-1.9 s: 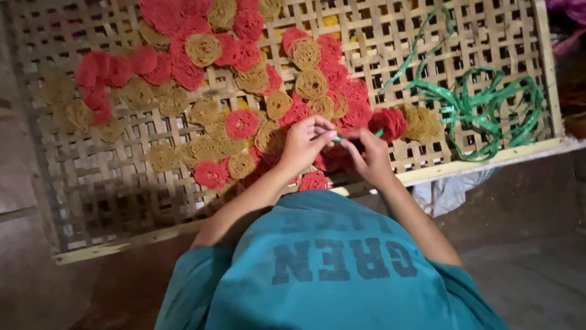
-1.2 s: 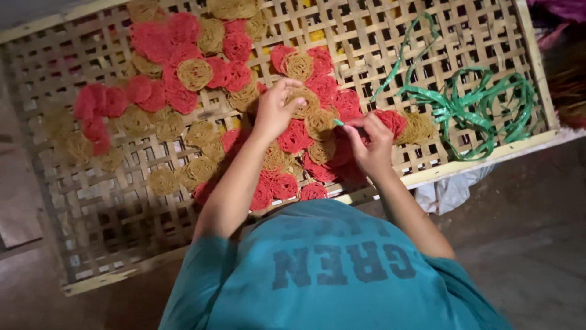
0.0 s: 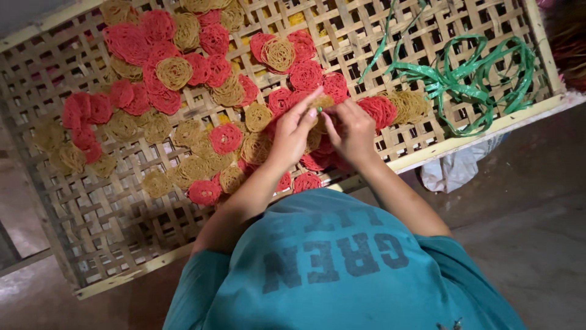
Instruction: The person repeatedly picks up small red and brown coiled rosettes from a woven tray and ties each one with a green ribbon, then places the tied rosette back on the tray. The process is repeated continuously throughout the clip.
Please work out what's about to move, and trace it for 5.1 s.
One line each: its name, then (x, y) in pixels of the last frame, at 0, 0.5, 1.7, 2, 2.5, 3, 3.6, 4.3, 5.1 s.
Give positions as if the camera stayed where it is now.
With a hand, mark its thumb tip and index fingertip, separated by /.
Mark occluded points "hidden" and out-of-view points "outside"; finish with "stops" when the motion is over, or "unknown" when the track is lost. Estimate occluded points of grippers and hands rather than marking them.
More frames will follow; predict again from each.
green plastic ribbon: (449, 82) (443, 87) (435, 82) (439, 83) (447, 81) (446, 81) (446, 79) (450, 81) (438, 81)
brown coiled rosette: (320, 105) (339, 115) (358, 117) hidden hidden hidden hidden hidden hidden
brown coiled rosette: hidden hidden hidden (319, 107) (324, 110) (325, 111) (331, 114) (337, 120) (355, 111)
left hand: (313, 112)/(319, 90) (329, 104)/(335, 98) (334, 108)/(350, 88) (320, 116)/(323, 104) (316, 114)/(325, 115) (318, 115)/(325, 112) (323, 121)/(328, 121) (330, 122)/(332, 117) (330, 94)/(332, 94)
right hand: (325, 115)/(330, 111) (358, 111)/(354, 102) (369, 100)/(361, 106) (355, 110)/(355, 108) (342, 116)/(344, 114) (341, 117)/(344, 115) (339, 116)/(346, 115) (342, 118)/(353, 115) (383, 117)/(375, 97)

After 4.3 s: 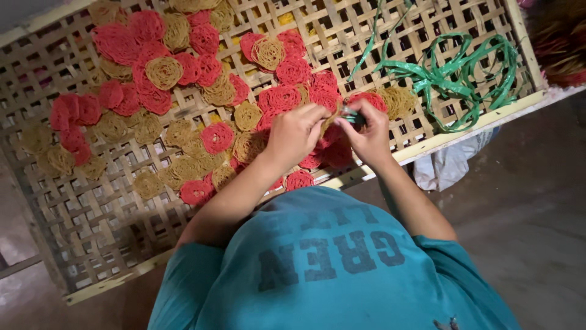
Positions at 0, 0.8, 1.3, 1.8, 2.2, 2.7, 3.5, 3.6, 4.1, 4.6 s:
green plastic ribbon: (440, 80) (430, 80) (438, 85) (441, 87) (451, 95) (513, 100) (525, 97) (515, 87) (491, 67) (489, 73)
strung stack of red and brown rosettes: (383, 104) (377, 106) (383, 105) (386, 110) (384, 119) (406, 123) (409, 106) stops
brown coiled rosette: (331, 119) (350, 110) (350, 109) (361, 110) (369, 118) (385, 127) hidden hidden hidden hidden
left hand: (324, 122)/(325, 117) (323, 94)/(325, 94) (334, 116)/(339, 93) (324, 93)/(330, 76) (361, 99)/(362, 96) (339, 118)/(337, 106) (357, 120)/(374, 118) (362, 116)/(380, 112) (366, 96)/(369, 94) (369, 102)/(364, 99)
right hand: (335, 118)/(346, 115) (376, 116)/(368, 96) (348, 120)/(352, 102) (364, 96)/(359, 90) (381, 97)/(372, 74) (382, 107)/(374, 104) (381, 113)/(376, 111) (381, 116)/(376, 112) (387, 94)/(386, 89) (384, 95)/(380, 91)

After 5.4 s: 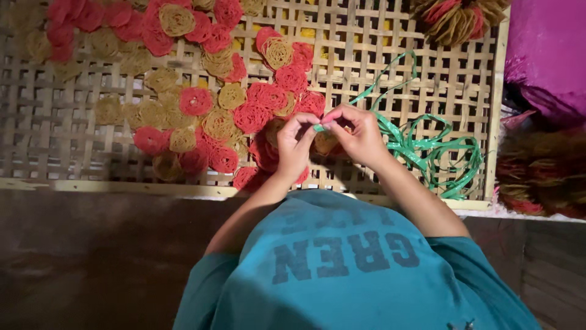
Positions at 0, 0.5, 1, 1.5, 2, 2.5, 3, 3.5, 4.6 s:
green plastic ribbon: (414, 147) (415, 145) (414, 143) (416, 142) (420, 145) (414, 148) (417, 144) (414, 147) (395, 162)
left hand: (318, 125)/(317, 121) (323, 128)/(321, 123) (328, 131)/(328, 128) (325, 128)/(329, 127) (327, 133)/(325, 129) (329, 135)/(328, 128) (324, 129)/(324, 126) (318, 132)/(315, 129) (314, 137)/(314, 132)
right hand: (328, 124)/(326, 122) (336, 120)/(336, 105) (334, 126)/(337, 121) (332, 127)/(333, 120) (351, 109)/(352, 106) (336, 126)/(336, 123) (348, 115)/(356, 89) (335, 116)/(332, 112) (331, 134)/(329, 130)

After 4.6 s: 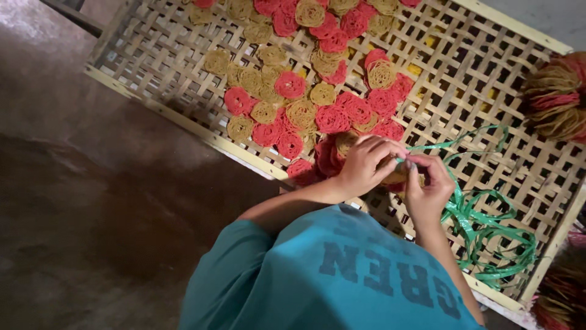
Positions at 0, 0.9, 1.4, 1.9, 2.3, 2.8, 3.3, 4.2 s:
green plastic ribbon: (469, 215) (480, 207) (485, 210) (487, 209) (492, 207) (496, 215) (496, 214) (497, 219)
left hand: (397, 159)/(400, 154) (395, 154)/(396, 149) (402, 158)/(404, 154) (406, 157)/(408, 149) (412, 159)/(407, 151) (401, 171)/(417, 166) (410, 168)/(418, 164) (407, 157)/(420, 154)
right hand: (411, 162)/(412, 158) (410, 164)/(414, 159) (410, 162)/(414, 160) (419, 159)/(422, 159) (419, 163)/(427, 161) (437, 163)/(440, 165) (411, 172)/(427, 152) (435, 163)/(440, 132)

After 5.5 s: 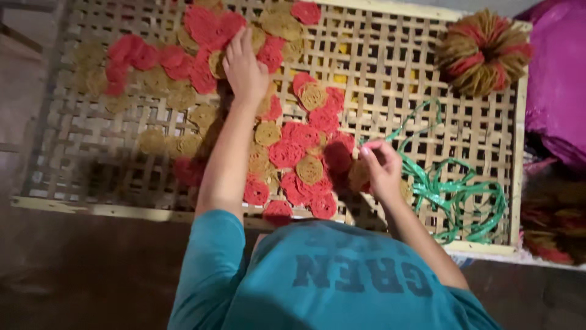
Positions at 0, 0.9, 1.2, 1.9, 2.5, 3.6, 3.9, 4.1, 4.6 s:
green plastic ribbon: (435, 188) (432, 176) (434, 188) (433, 186) (435, 187) (429, 193) (432, 194) (437, 192) (433, 189)
brown coiled rosette: hidden (301, 72) (297, 110) (321, 149) (332, 158) (354, 179) (354, 179) hidden hidden
brown coiled rosette: hidden hidden (266, 87) (266, 87) (266, 87) (274, 104) (275, 107) (319, 142) (335, 151)
left hand: (259, 60)/(252, 28) (295, 81)/(310, 60) (299, 113)/(303, 97) (316, 155)/(324, 142) (320, 161)/(332, 147) (262, 90)/(259, 59) (274, 100)/(280, 93) (304, 139)/(314, 133) (329, 164)/(335, 144)
right hand: (364, 151)/(364, 152) (353, 141)/(352, 144) (343, 151)/(342, 152) (336, 159)/(341, 158) (337, 162)/(343, 161) (367, 166)/(361, 165) (353, 163)/(354, 160) (344, 160)/(346, 156) (342, 161)/(344, 156)

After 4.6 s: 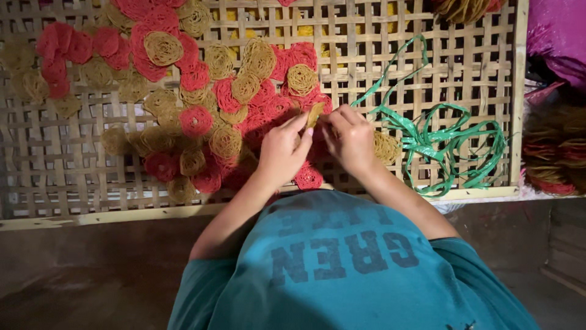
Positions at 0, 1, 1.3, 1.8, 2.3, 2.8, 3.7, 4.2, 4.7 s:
green plastic ribbon: (426, 139) (409, 153) (414, 151) (423, 146) (408, 148) (408, 143) (409, 148) (414, 141) (415, 139)
brown coiled rosette: (314, 116) (331, 146) (332, 146) hidden hidden hidden hidden hidden hidden
brown coiled rosette: (219, 60) (219, 60) (215, 69) (288, 108) (306, 126) (317, 133) (330, 146) hidden hidden
brown coiled rosette: (161, 103) (161, 103) (161, 103) (161, 103) (161, 103) (161, 103) (158, 101) (292, 118) (309, 123)
left hand: (310, 132)/(314, 108) (318, 120)/(317, 113) (208, 79)/(201, 44) (286, 103)/(287, 93) (298, 131)/(303, 113) (310, 137)/(311, 130) (155, 103)/(149, 83) (271, 122)/(284, 114) (300, 129)/(307, 119)
right hand: (325, 125)/(326, 119) (339, 130)/(337, 126) (342, 126)/(341, 127) (316, 125)/(316, 119) (313, 138)/(314, 131) (321, 134)/(327, 131) (344, 130)/(340, 129) (320, 131)/(321, 129) (316, 131)/(319, 129)

